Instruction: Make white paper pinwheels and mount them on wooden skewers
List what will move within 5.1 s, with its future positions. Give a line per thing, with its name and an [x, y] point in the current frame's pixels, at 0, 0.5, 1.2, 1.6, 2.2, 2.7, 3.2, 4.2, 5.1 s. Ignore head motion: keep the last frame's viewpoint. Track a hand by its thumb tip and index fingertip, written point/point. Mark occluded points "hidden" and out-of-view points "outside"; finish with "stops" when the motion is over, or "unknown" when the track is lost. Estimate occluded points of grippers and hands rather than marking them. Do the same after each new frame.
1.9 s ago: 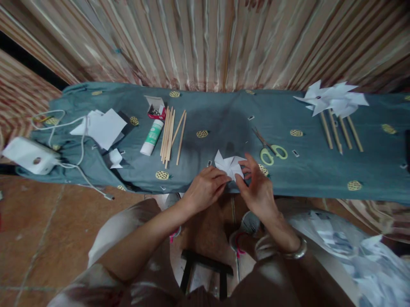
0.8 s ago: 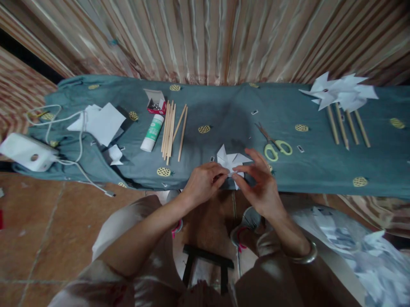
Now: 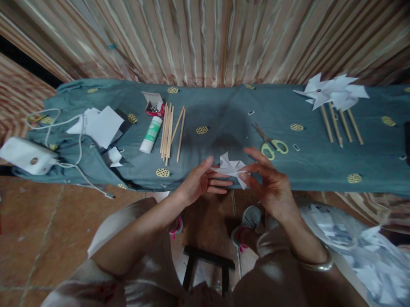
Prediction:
white paper pinwheel: [231, 170] [234, 178] [233, 174] [236, 167] [237, 167] [236, 168] [236, 165] [235, 163] [232, 163]
left hand: [214, 157]/[228, 172] [234, 177]/[232, 179] [238, 175]/[236, 173] [241, 170]/[238, 168] [243, 172]/[239, 169] [242, 173]/[238, 170] [238, 167]/[237, 167] [241, 167]/[236, 166] [239, 168]/[234, 165]
right hand: [240, 175]/[239, 175] [242, 189]/[239, 189] [241, 182]/[240, 185] [243, 177]/[239, 179] [243, 173]/[243, 177] [242, 174]/[242, 178] [262, 167]/[263, 163] [234, 167]/[245, 151] [230, 166]/[241, 152]

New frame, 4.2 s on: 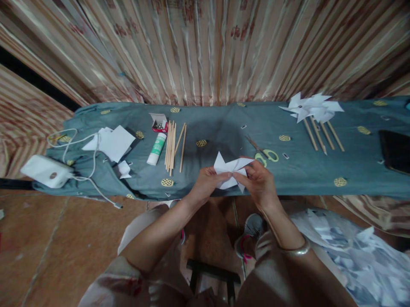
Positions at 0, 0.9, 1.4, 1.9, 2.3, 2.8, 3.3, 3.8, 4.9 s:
white paper pinwheel: [232, 171] [229, 171] [225, 160] [180, 159] [169, 158] [170, 156] [169, 155] [167, 159] [171, 160]
left hand: [236, 175]/[232, 174] [234, 176]/[230, 173] [227, 163]/[222, 161] [184, 161]/[181, 165] [174, 158]/[170, 158] [175, 156]/[171, 158] [175, 156]/[172, 159] [173, 158]/[169, 160] [174, 160]/[173, 161]
right hand: [231, 175]/[240, 160] [227, 174]/[236, 161] [238, 151]/[230, 153] unknown

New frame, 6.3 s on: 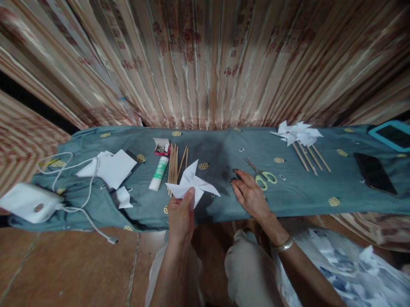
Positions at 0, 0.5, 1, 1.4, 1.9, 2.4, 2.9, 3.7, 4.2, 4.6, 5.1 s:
white paper pinwheel: [192, 185] [197, 181] [205, 181] [216, 181] [220, 182] [231, 190] stops
small metal thumbtack: hidden hidden hidden hidden [248, 183] [240, 197] [236, 196] stops
left hand: [197, 186]/[192, 191] [201, 184]/[197, 180] [210, 184]/[205, 179] [220, 182]/[215, 179] [222, 185]/[219, 182] [232, 192]/[231, 191] [239, 197]/[235, 194] stops
right hand: [235, 185]/[230, 183] [229, 182]/[226, 181] [241, 184]/[235, 183] [237, 186]/[233, 187] [247, 186]/[246, 184] [244, 198]/[243, 201] [239, 199]/[238, 199] stops

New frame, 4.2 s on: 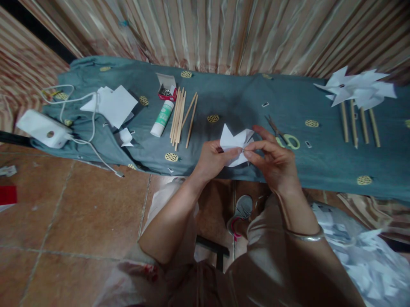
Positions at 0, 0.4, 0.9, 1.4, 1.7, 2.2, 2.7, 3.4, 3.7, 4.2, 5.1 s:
right hand: [244, 153]/[245, 151] [245, 154]/[245, 152] [244, 153]/[244, 152] [244, 154]/[244, 152] [244, 154]/[244, 152] [244, 154]/[244, 152] [244, 153]/[245, 152] [246, 149]/[254, 130] stops

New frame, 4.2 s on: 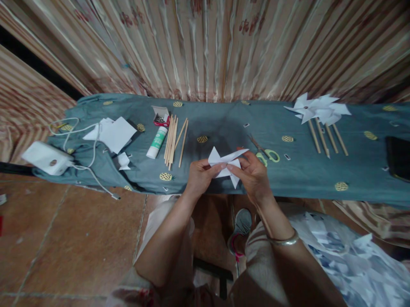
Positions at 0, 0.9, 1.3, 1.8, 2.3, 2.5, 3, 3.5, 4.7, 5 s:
white paper pinwheel: [226, 164] [226, 165] [226, 163] [225, 162] [223, 165] [222, 165] [222, 165] [230, 159] [257, 154] [253, 155]
left hand: [229, 166]/[226, 165] [226, 164]/[224, 165] [225, 163]/[224, 164] [228, 164]/[223, 161] [228, 166]/[221, 161] [228, 169]/[220, 162] [227, 168]/[220, 163] [229, 173]/[223, 162] [185, 143]/[187, 136] [184, 141]/[186, 135]
right hand: [227, 165]/[236, 151] [226, 165]/[235, 151] [227, 164]/[235, 152] [226, 164]/[233, 153] [224, 166]/[227, 156] [223, 166]/[225, 157] [223, 166]/[226, 158] [233, 160]/[236, 153] [264, 154]/[262, 148] [259, 154]/[260, 148]

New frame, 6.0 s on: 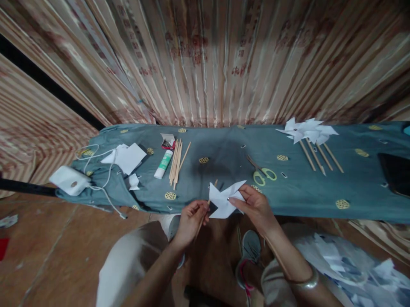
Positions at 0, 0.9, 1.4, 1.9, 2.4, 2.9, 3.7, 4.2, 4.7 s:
white paper pinwheel: [225, 199] [216, 208] [214, 209] [216, 206] [219, 204] [222, 201] [214, 204] stops
wooden skewer: [206, 209] [209, 201] [208, 202] [210, 200] [212, 199] [214, 199] [211, 197] [215, 198] [216, 197]
left hand: [210, 203]/[209, 207] [209, 209]/[211, 217] [210, 209]/[210, 213] [211, 207]/[211, 209] [212, 207]/[210, 206] [213, 208]/[210, 209] [212, 207]/[208, 212] stops
right hand: [230, 199]/[230, 191] [221, 210]/[214, 197] [218, 207]/[218, 199] [223, 209]/[218, 195] [225, 203]/[223, 196] [226, 201]/[227, 195] [221, 208]/[216, 197] [222, 207]/[217, 194] [222, 202]/[217, 196]

